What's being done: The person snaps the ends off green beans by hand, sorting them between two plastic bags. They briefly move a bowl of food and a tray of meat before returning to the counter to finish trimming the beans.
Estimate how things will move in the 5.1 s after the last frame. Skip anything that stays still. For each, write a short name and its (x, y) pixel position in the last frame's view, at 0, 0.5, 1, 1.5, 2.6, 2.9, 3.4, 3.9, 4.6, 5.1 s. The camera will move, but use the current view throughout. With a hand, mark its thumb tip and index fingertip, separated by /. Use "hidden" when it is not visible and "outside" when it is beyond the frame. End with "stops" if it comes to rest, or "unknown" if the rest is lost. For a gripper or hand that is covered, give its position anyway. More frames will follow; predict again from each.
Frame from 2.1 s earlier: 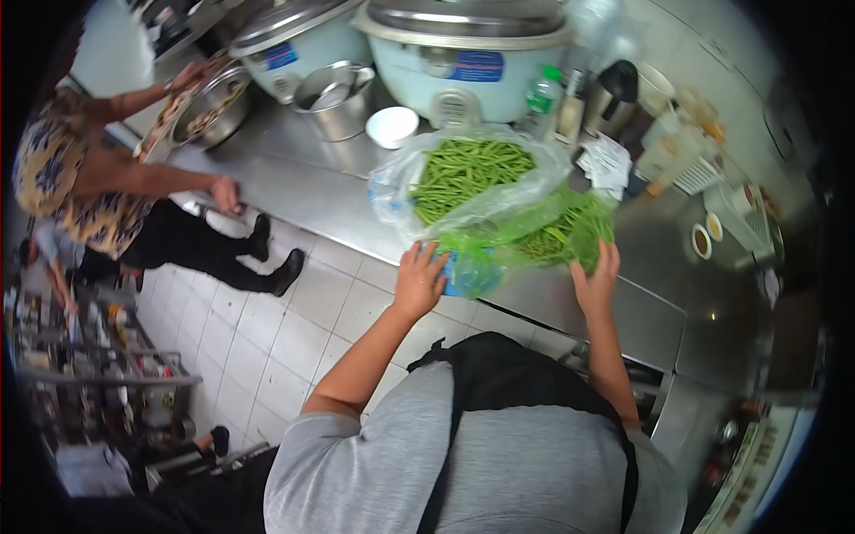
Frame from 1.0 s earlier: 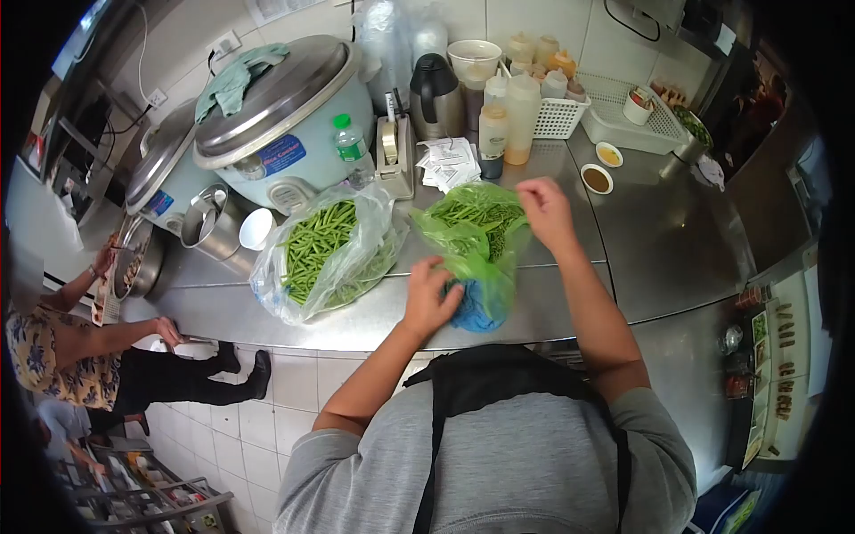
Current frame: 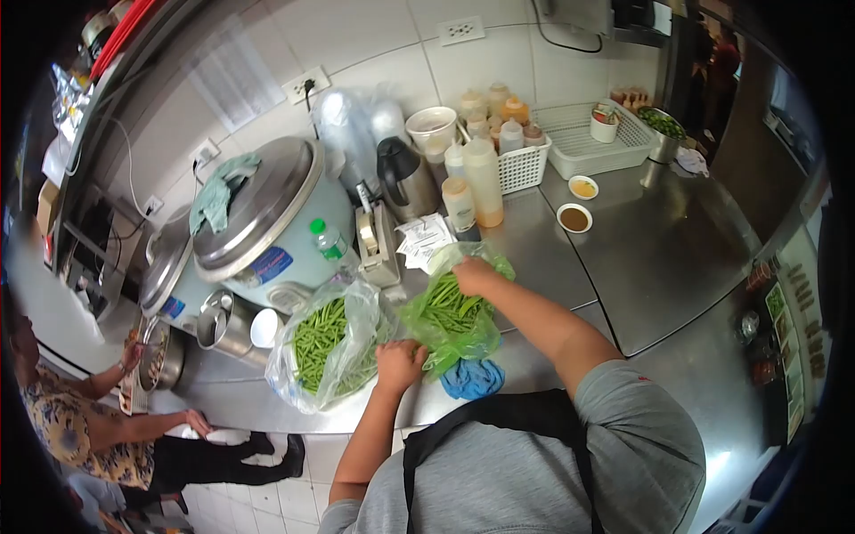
small bunch of green beans: hidden hidden (436, 277) (399, 284) (427, 297) (401, 290) (386, 295) (397, 301) (429, 310) (301, 344)
left hand: (423, 350)/(418, 350) (385, 341)/(378, 327) (436, 293)/(443, 286) (399, 281)/(405, 276) (427, 315)/(432, 311) (408, 297)/(414, 293) (379, 286)/(383, 279) (401, 304)/(410, 301) (429, 324)/(430, 320) (307, 345)/(301, 339)
right hand: (466, 282)/(460, 275) (441, 279)/(442, 274) (429, 282)/(423, 284) (430, 308)/(426, 311) (434, 279)/(430, 279) (426, 285)/(424, 287) (426, 311)/(429, 310) (449, 285)/(459, 290) (427, 286)/(436, 284) (455, 372)/(448, 359)

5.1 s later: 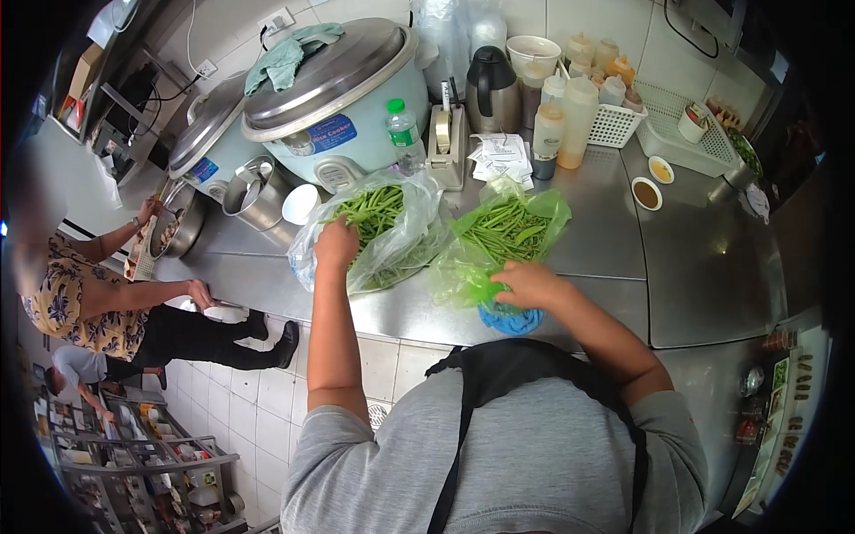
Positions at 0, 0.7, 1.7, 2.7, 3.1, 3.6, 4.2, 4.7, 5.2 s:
small bunch of green beans: hidden hidden (477, 204) (467, 221) (477, 214) (472, 210) (378, 189) hidden hidden
left hand: (348, 227)/(343, 220) (501, 249)/(502, 245) (482, 204)/(483, 203) (471, 216)/(473, 213) (485, 218)/(485, 214) (480, 200)/(485, 204) (387, 193)/(384, 187) (429, 209)/(426, 194) (503, 229)/(503, 225)
right hand: (500, 298)/(496, 282) (536, 261)/(534, 247) (522, 222)/(527, 228) (511, 226)/(513, 225) (503, 212)/(500, 206) (501, 223)/(497, 228) (504, 227)/(511, 230) (509, 246)/(508, 238) (507, 231)/(507, 230)

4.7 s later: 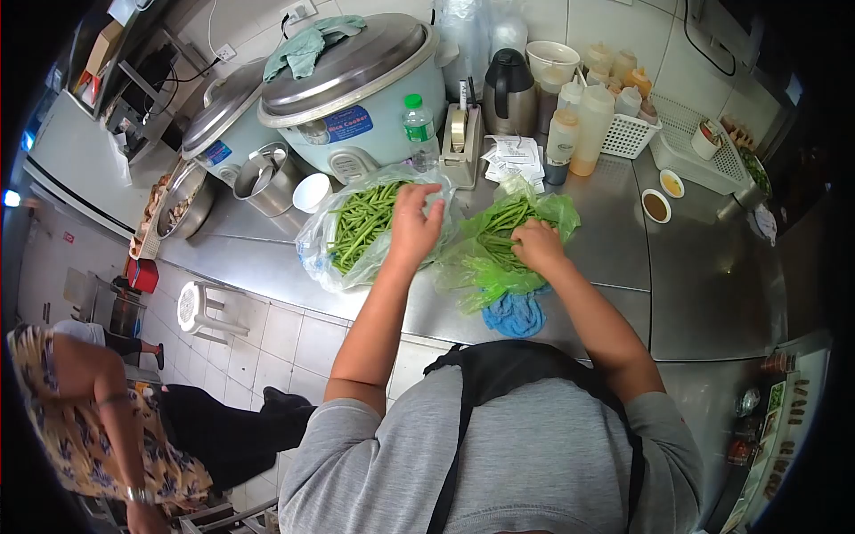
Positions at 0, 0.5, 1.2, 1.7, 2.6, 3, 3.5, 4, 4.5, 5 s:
green plastic bag of beans: (509, 243) (509, 243) (509, 243) (509, 243) (509, 243) (501, 243) (507, 240) (513, 239) (527, 241) (512, 240)
small bunch of green beans: hidden (513, 227) (510, 227) (498, 222) (400, 175) hidden hidden hidden hidden hidden
left hand: (441, 204)/(438, 189) (512, 231)/(512, 227) (504, 225)/(498, 224) (492, 199)/(491, 206) (395, 176)/(398, 168) (360, 216)/(335, 204) (365, 244)/(355, 224) (471, 301)/(481, 281) (504, 225)/(487, 219) (514, 229)/(502, 232)
right hand: (517, 248)/(517, 240) (516, 233)/(516, 232) (512, 213)/(518, 214) (510, 231)/(504, 236) (523, 230)/(529, 228) (492, 290)/(493, 273) (506, 309)/(499, 300) (509, 306)/(505, 298) (556, 309)/(567, 282) (612, 297)/(614, 279)

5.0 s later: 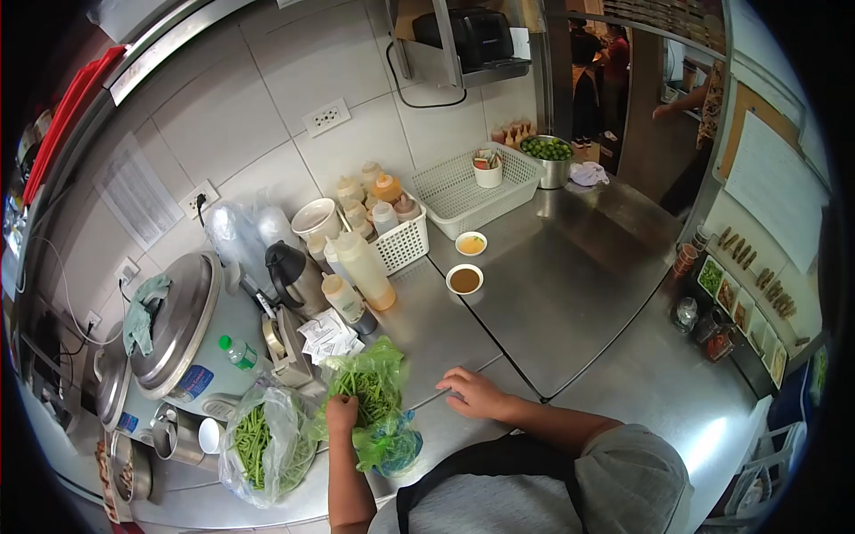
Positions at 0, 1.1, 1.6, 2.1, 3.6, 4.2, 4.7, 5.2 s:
small bunch of green beans: hidden (354, 393) (307, 399) (345, 395) (335, 397) (325, 396) (236, 434) hidden
left hand: (353, 396)/(348, 402) (361, 403)/(360, 405) (309, 397)/(310, 396) (343, 398)/(339, 402) (339, 398)/(337, 398) (328, 393)/(328, 390) (239, 429)/(233, 424) (285, 443)/(266, 434)
right hand: (451, 400)/(441, 387) (339, 373)/(343, 372) (347, 398)/(351, 396) (359, 388)/(369, 380) (363, 383)/(370, 380) (347, 383)/(351, 383) (362, 385)/(371, 381) (331, 227)/(329, 224)

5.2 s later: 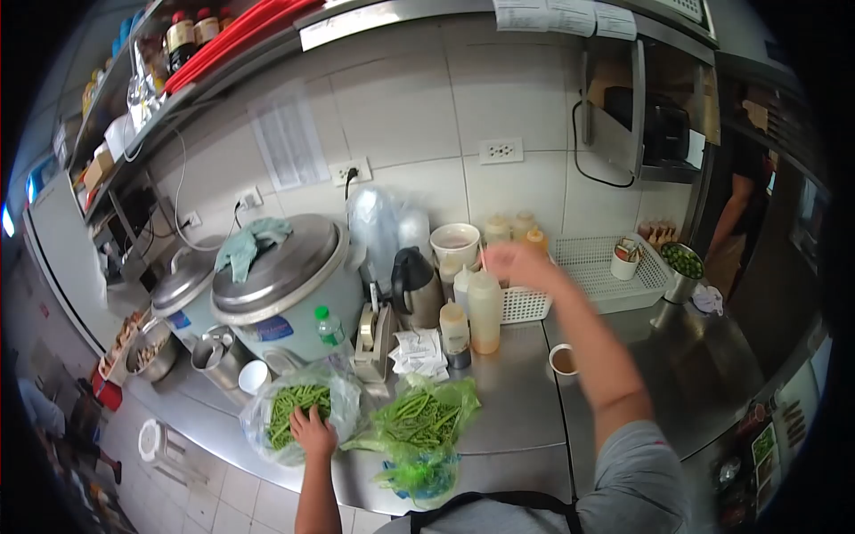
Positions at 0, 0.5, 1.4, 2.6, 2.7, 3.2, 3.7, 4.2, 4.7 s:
white paper order slip: (613, 21) (606, 22) (415, 347) stops
left hand: (326, 424)/(313, 407) (327, 426)/(319, 413) (325, 424)/(317, 412) (316, 414)/(300, 404) (316, 412)/(299, 399) (407, 417)/(405, 405) (410, 415)/(408, 410) (399, 405)/(400, 408) (385, 396)/(389, 396)
right hand: (484, 266)/(480, 261) (576, 10)/(585, 22) (419, 346)/(424, 341) (449, 395)/(443, 393) (447, 395)/(440, 392) (425, 402)/(428, 401) (428, 403)/(432, 405) (417, 397)/(425, 400) (410, 405)/(415, 408)

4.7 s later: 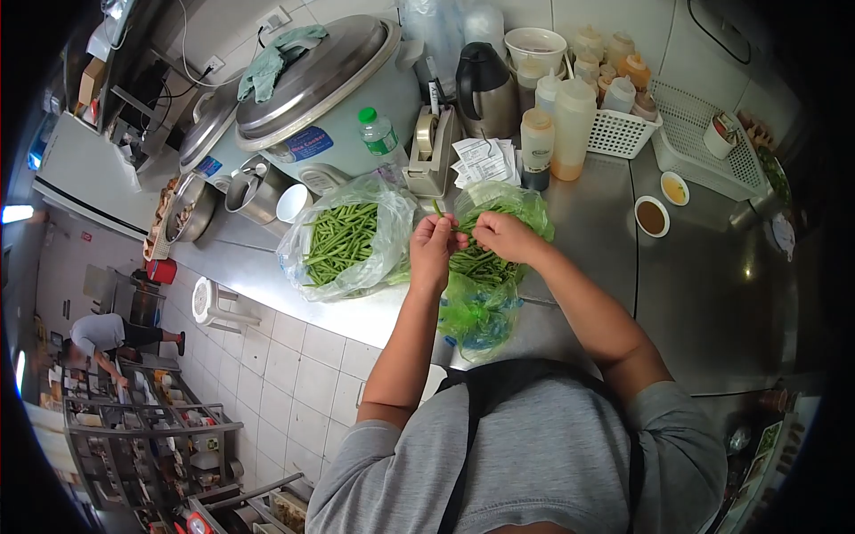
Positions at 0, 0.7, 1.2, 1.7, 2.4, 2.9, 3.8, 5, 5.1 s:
small bunch of green beans: (448, 222) (428, 224) (466, 234) (466, 226) (476, 228) (449, 220) (421, 214) stops
left hand: (444, 219)/(449, 218) (436, 226)/(435, 220) (470, 240)/(465, 230) (468, 233)/(466, 234) (480, 239)/(480, 239) (462, 220)/(455, 221) (420, 208)/(420, 211) (426, 216)/(430, 211) (423, 217)/(430, 216)
right hand: (474, 232)/(479, 236) (490, 220)/(492, 220) (481, 223)/(480, 220) (489, 207)/(483, 199) (501, 199)/(503, 198) (491, 197)/(488, 199) (497, 218)/(497, 216) (496, 223)/(488, 222) (496, 225)/(491, 225)

